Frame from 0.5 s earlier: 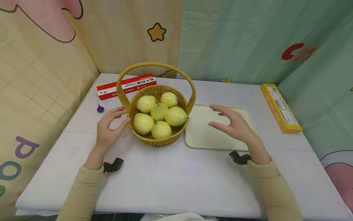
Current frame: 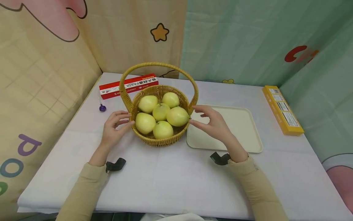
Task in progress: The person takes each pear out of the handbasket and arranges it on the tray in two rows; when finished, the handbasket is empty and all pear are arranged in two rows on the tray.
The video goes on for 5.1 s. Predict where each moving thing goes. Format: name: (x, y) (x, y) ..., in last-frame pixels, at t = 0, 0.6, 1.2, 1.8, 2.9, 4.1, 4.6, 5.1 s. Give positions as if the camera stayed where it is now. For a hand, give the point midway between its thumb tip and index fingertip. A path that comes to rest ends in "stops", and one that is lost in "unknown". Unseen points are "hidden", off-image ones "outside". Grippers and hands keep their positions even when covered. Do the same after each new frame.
yellow-green pear: (178, 117) (178, 117) (178, 116) (177, 117) (177, 117) (177, 118) (178, 118) (187, 122)
right hand: (191, 115) (183, 119) (181, 119) (181, 119) (181, 119) (185, 121) (189, 117) (199, 113)

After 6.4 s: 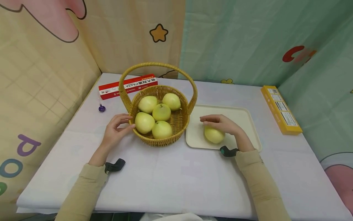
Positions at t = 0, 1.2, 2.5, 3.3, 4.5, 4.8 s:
yellow-green pear: (215, 133) (208, 115) (200, 109) stops
right hand: (202, 121) (202, 106) (198, 103) (198, 103) stops

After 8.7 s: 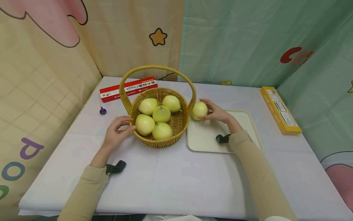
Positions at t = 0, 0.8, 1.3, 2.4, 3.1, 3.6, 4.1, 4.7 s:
yellow-green pear: (199, 111) (197, 109) (197, 109) (200, 112) (201, 113) (207, 114) (206, 114) (202, 112)

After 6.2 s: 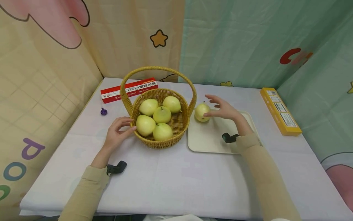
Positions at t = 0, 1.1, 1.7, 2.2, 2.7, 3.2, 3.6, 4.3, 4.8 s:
yellow-green pear: (163, 132) (163, 132) (163, 132) (163, 132) (163, 132) (162, 132) (162, 132) (162, 130) (187, 121)
right hand: (204, 105) (164, 118) (160, 122) (160, 124) (159, 126) (159, 130) (158, 130) (161, 126) (189, 116)

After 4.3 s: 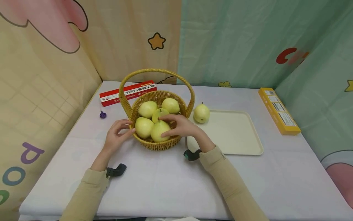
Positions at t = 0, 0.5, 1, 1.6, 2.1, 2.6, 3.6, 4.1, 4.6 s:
yellow-green pear: (161, 131) (185, 122) (217, 111) (220, 112) stops
right hand: (159, 127) (187, 117) (220, 105) (223, 106) (223, 107) (221, 107) (217, 107) stops

